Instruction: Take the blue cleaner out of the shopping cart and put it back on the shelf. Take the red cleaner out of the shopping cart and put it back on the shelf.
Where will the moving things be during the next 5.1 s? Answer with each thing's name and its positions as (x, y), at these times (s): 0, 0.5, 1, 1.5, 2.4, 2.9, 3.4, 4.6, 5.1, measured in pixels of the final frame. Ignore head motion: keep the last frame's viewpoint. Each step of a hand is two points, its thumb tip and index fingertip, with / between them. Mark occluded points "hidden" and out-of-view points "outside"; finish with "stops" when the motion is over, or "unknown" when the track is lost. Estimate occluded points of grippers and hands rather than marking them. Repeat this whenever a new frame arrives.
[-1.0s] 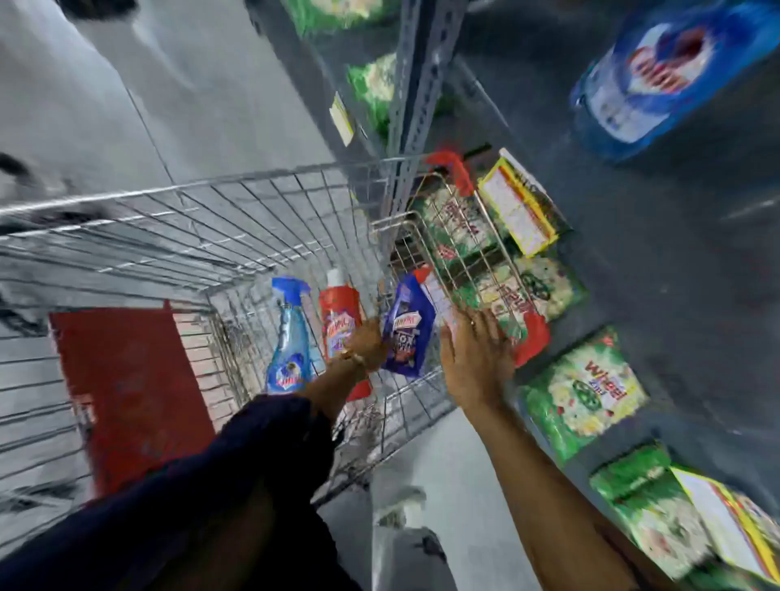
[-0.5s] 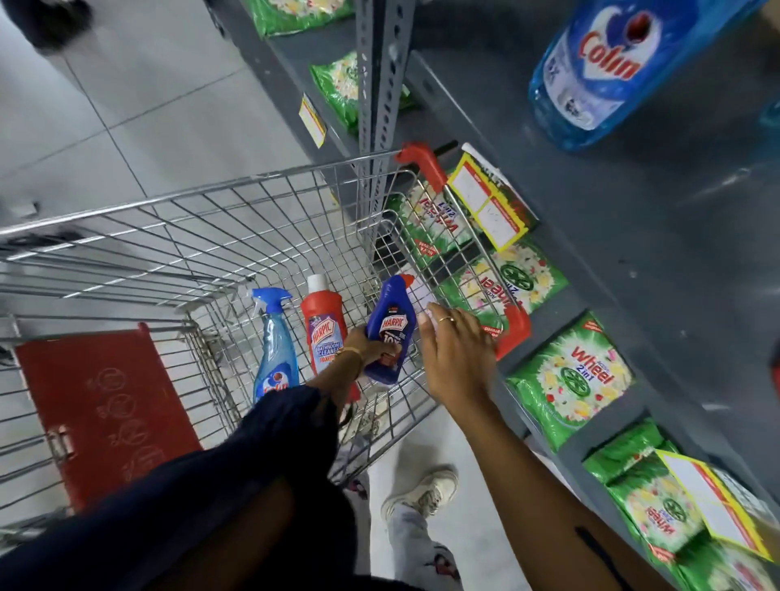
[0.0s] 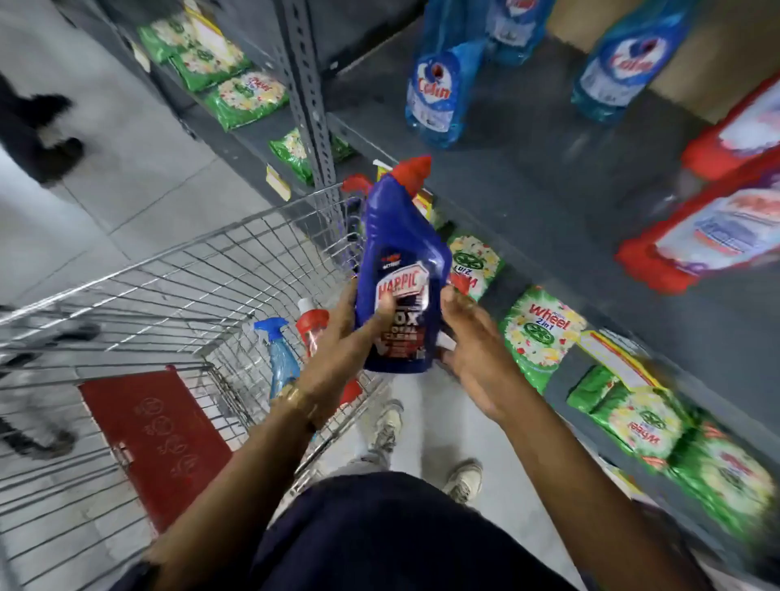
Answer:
dark blue Harpic cleaner bottle: (401, 278) (592, 381) outside outside hidden hidden hidden outside outside
red Harpic cleaner bottle with white cap: (316, 335) (316, 335) hidden hidden (328, 354) (332, 355) (332, 295) outside outside
left hand: (394, 301)/(391, 278) (619, 413)/(628, 399) outside outside (329, 355)/(329, 360) (336, 353)/(323, 360) (340, 305)/(328, 291) outside outside
right hand: (436, 292)/(425, 287) (692, 454)/(648, 421) outside outside (380, 321)/(381, 318) (369, 320)/(388, 294) (363, 303)/(363, 308) outside outside

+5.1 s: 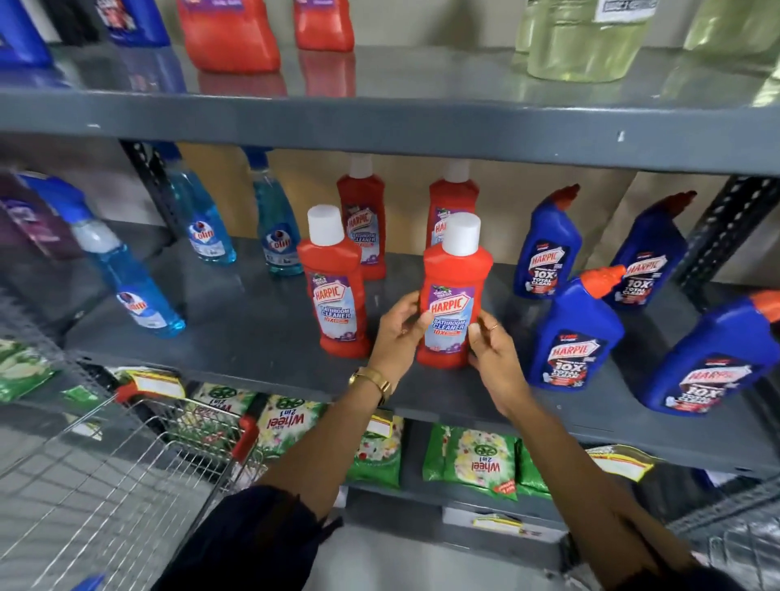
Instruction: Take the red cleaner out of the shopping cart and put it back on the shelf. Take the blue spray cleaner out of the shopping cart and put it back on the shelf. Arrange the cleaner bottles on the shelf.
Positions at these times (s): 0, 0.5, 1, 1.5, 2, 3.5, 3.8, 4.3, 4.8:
red Harpic cleaner bottle with white cap: (452, 299) (468, 304) (468, 304) (468, 304) (468, 304) (468, 304) (468, 304) (468, 304) (452, 304)
blue Colin spray bottle: (89, 584) (89, 584) outside outside (39, 490) (238, 276) (235, 274) (233, 280) (233, 280)
left hand: (434, 316)/(432, 297) (194, 480)/(201, 459) outside outside (41, 537)/(54, 514) (215, 303)/(219, 284) (214, 302)/(218, 283) (391, 457)/(388, 408) (424, 439)/(400, 394)
right hand: (470, 327)/(464, 309) (221, 462)/(216, 459) (140, 555)/(146, 525) (143, 554)/(146, 530) (93, 488)/(118, 480) (258, 305)/(264, 285) (254, 305)/(263, 285) (404, 347)/(473, 331) (405, 349)/(449, 335)

